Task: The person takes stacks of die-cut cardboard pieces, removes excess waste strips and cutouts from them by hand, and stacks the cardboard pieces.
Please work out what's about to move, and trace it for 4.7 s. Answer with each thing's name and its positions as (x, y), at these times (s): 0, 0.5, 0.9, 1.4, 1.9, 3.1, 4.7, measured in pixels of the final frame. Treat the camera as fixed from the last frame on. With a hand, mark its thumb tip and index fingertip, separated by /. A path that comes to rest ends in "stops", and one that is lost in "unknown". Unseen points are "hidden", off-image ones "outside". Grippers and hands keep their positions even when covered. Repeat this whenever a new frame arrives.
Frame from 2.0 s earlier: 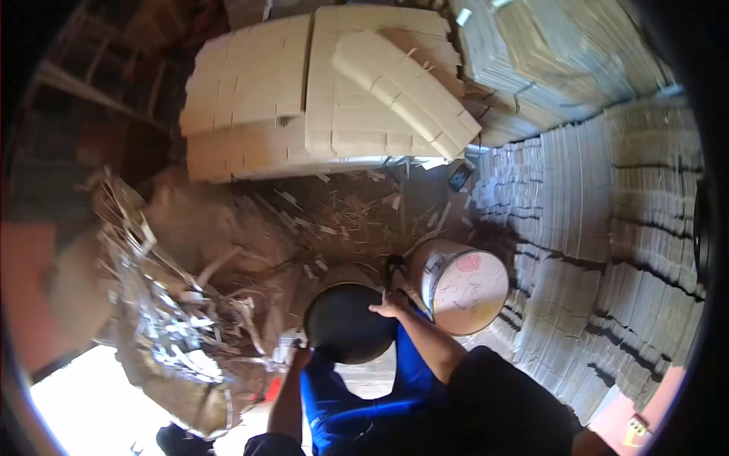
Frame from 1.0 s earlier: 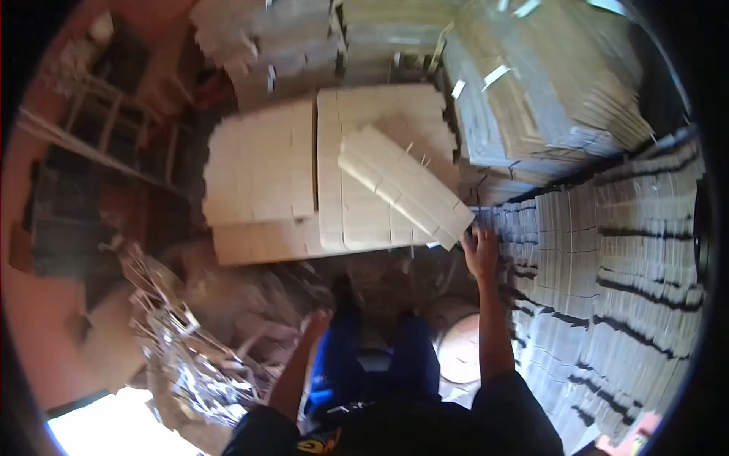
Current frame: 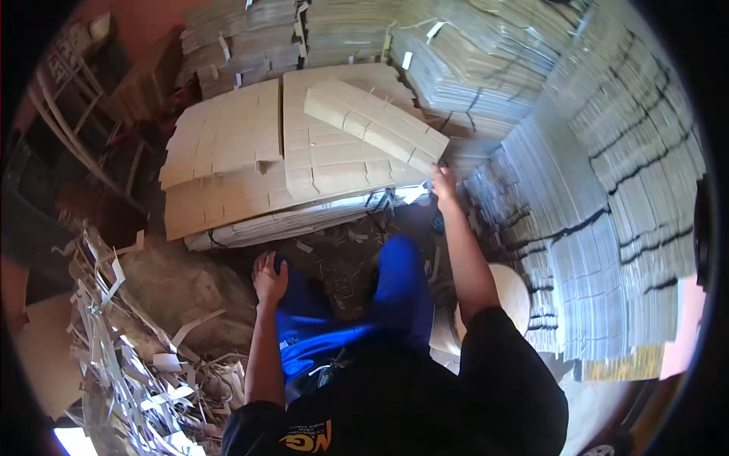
stack of die-cut cardboard pieces: (378, 123) (376, 123) (363, 138) (348, 176) (243, 138) (231, 151) (231, 151)
stack of die-cut cardboard pieces: hidden hidden hidden hidden (352, 163) (370, 159) (488, 248)
stack of die-cut cardboard pieces: hidden hidden hidden hidden hidden (362, 127) (375, 157)
left hand: (284, 263)/(274, 253) (269, 289)/(256, 276) (272, 278)/(262, 268) (331, 189)/(323, 190) (218, 138)/(222, 141) (303, 158)/(298, 178) (322, 176)/(318, 158)
right hand: (431, 162)/(435, 167) (428, 150)/(430, 160) (400, 174)/(391, 177) (355, 249)/(349, 242) (289, 248)/(285, 252) (341, 183)/(333, 194) (493, 277)/(484, 274)

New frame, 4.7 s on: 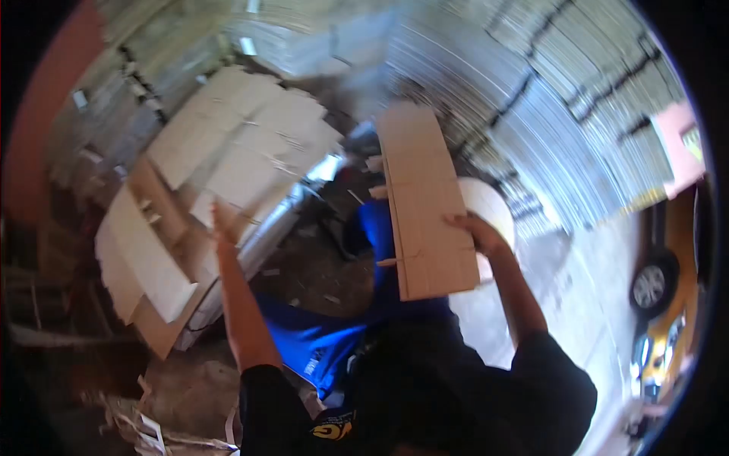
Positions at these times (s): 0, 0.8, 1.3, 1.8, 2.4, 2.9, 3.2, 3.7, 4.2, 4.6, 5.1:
stack of die-cut cardboard pieces: (424, 199) (469, 233) (475, 231) (475, 231) hidden hidden hidden hidden hidden hidden hidden
stack of die-cut cardboard pieces: (268, 162) (282, 165) (332, 170) (473, 212) (473, 225) (445, 203) (210, 202) (131, 253) stops
stack of die-cut cardboard pieces: (216, 135) (216, 135) (216, 135) (216, 135) (216, 135) (216, 135) (216, 135) (216, 135) (215, 128) (212, 117) (222, 129)
left hand: (235, 213)/(221, 200) (263, 216)/(273, 202) (335, 237)/(343, 227) (391, 223)/(398, 225) (485, 259)/(476, 256) (453, 251)/(440, 232) (199, 266)/(187, 233) (129, 270)/(136, 274) (124, 271)/(125, 273) stops
right hand: (447, 216)/(438, 214) (471, 210)/(486, 195) (359, 176)/(355, 179) (509, 255)/(508, 236) (500, 237)/(489, 244) (484, 222)/(462, 222) (247, 200)/(241, 209) (143, 237)/(168, 230) (186, 140)/(190, 149) (176, 142)/(186, 141) (211, 138)/(213, 142)

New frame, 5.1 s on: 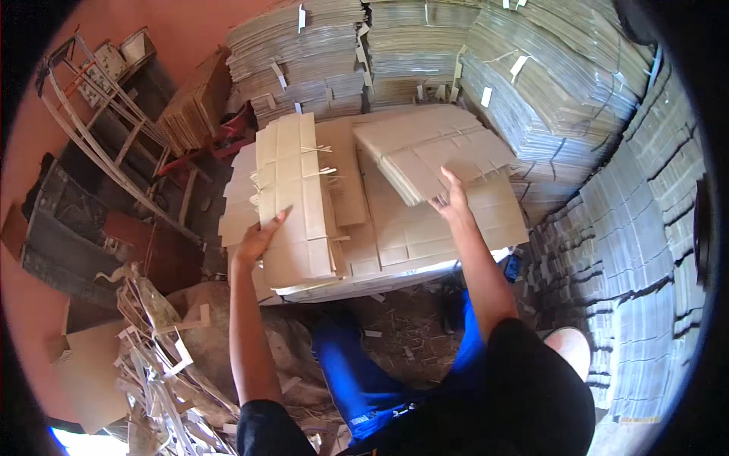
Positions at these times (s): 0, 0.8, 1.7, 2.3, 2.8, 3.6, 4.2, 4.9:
stack of die-cut cardboard pieces: (447, 163) (516, 259) (572, 267) (475, 263) (285, 188) (287, 175) (289, 184) (274, 198)
stack of die-cut cardboard pieces: (416, 129) (460, 237) (428, 257) (413, 330) hidden hidden hidden hidden
left hand: (283, 213)/(278, 214) (436, 272)/(419, 265) (424, 311)/(418, 297) (422, 327)/(417, 304) (268, 235)/(251, 213) (280, 219)/(265, 212) (274, 221)/(263, 215) (262, 231)/(245, 233)
right hand: (443, 167)/(436, 169) (532, 285)/(521, 283) (591, 311)/(577, 299) (497, 306)/(484, 282) (279, 215)/(299, 201) (369, 159)/(376, 135) (397, 195)/(405, 177) (461, 230)/(486, 194)

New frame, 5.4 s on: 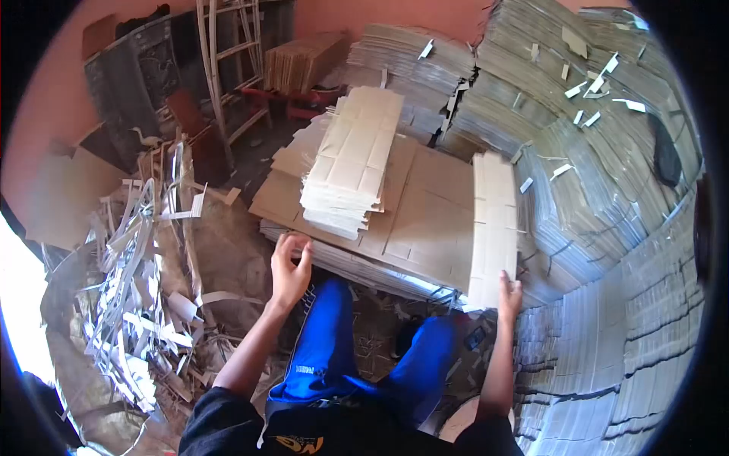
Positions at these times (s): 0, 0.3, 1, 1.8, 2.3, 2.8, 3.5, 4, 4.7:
stack of die-cut cardboard pieces: (355, 146) (355, 146) (358, 174) (362, 216) (348, 317) (357, 323) (382, 315) (379, 318) (387, 320)
thin stack of die-cut cardboard pieces: (493, 230) (482, 192) (367, 144) hidden hidden hidden hidden hidden hidden
left hand: (303, 240)/(300, 237) (292, 188)/(293, 184) (338, 176)/(321, 171) (405, 281)/(398, 261) (379, 350)/(381, 341) (274, 293)/(277, 288) (277, 258)/(300, 260) (287, 271)/(306, 272) (324, 267)/(326, 257)
right hand: (496, 274)/(500, 277) (487, 249)/(482, 241) (383, 158)/(384, 166) (469, 317)/(484, 263) (429, 359)/(440, 317) (428, 365)/(442, 326) (454, 346)/(472, 319) (468, 332)/(462, 323) (472, 325)/(474, 318)

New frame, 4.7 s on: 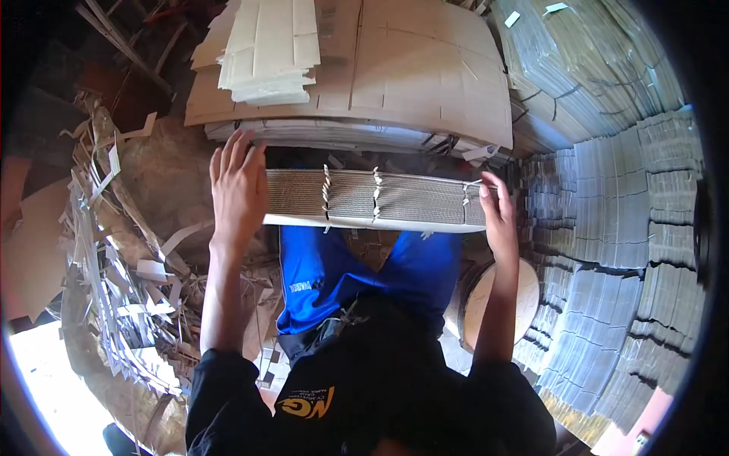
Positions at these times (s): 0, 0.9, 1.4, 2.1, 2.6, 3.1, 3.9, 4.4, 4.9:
stack of die-cut cardboard pieces: (367, 198) (387, 198) (366, 198) (334, 219) (371, 220) (375, 217) (363, 224) (377, 223) (396, 209)
left hand: (260, 153)/(260, 139) (314, 170)/(311, 167) (316, 179)/(307, 177) (291, 203)/(281, 204) (331, 196)/(321, 197) (315, 191)/(312, 192) (318, 193)/(314, 196) (344, 228)/(323, 196) (342, 244)/(317, 189)
right hand: (485, 184)/(485, 173) (474, 200)/(473, 175) (526, 150)/(522, 144) (351, 237)/(352, 176) (391, 207)/(394, 192) (141, 359)/(94, 334) (335, 209)/(336, 194) (138, 378)/(112, 367) (403, 252)/(411, 234)

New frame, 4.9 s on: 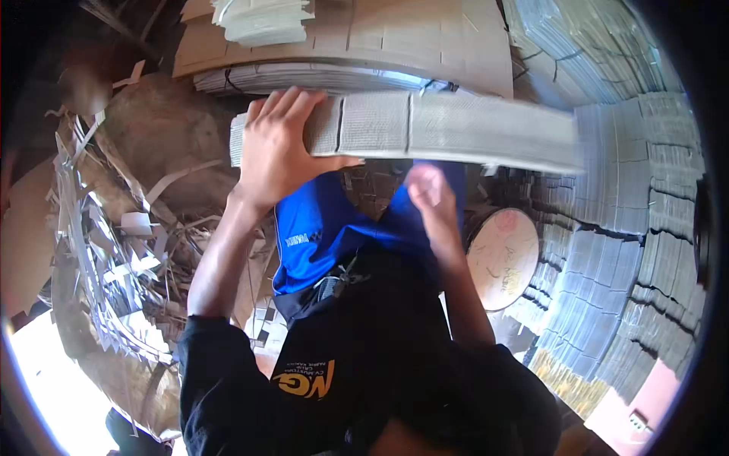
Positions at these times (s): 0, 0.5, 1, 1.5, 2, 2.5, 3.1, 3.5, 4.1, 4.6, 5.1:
stack of die-cut cardboard pieces: (404, 128) (393, 78) (412, 150) (422, 151) (420, 148) (408, 143) (393, 138) (389, 140) (401, 140) (385, 140) (386, 141)
left hand: (345, 166)/(319, 105) (408, 191)/(397, 152) (453, 262)/(460, 242) (268, 127)/(252, 108) (245, 108)/(277, 108) (258, 91)/(276, 89) (408, 171)/(391, 106) (412, 170)/(395, 110) (415, 164)/(399, 111) (406, 166)/(395, 107) (414, 174)/(400, 108)
right hand: (407, 185)/(414, 168) (443, 144)/(493, 82) (416, 177)/(426, 124) (411, 176)/(429, 121) (518, 148)/(505, 132) (509, 141)/(491, 139) (470, 142)/(473, 116) (442, 144)/(440, 123) (167, 211)/(135, 167) (400, 152)/(404, 128) (184, 272)/(145, 262)

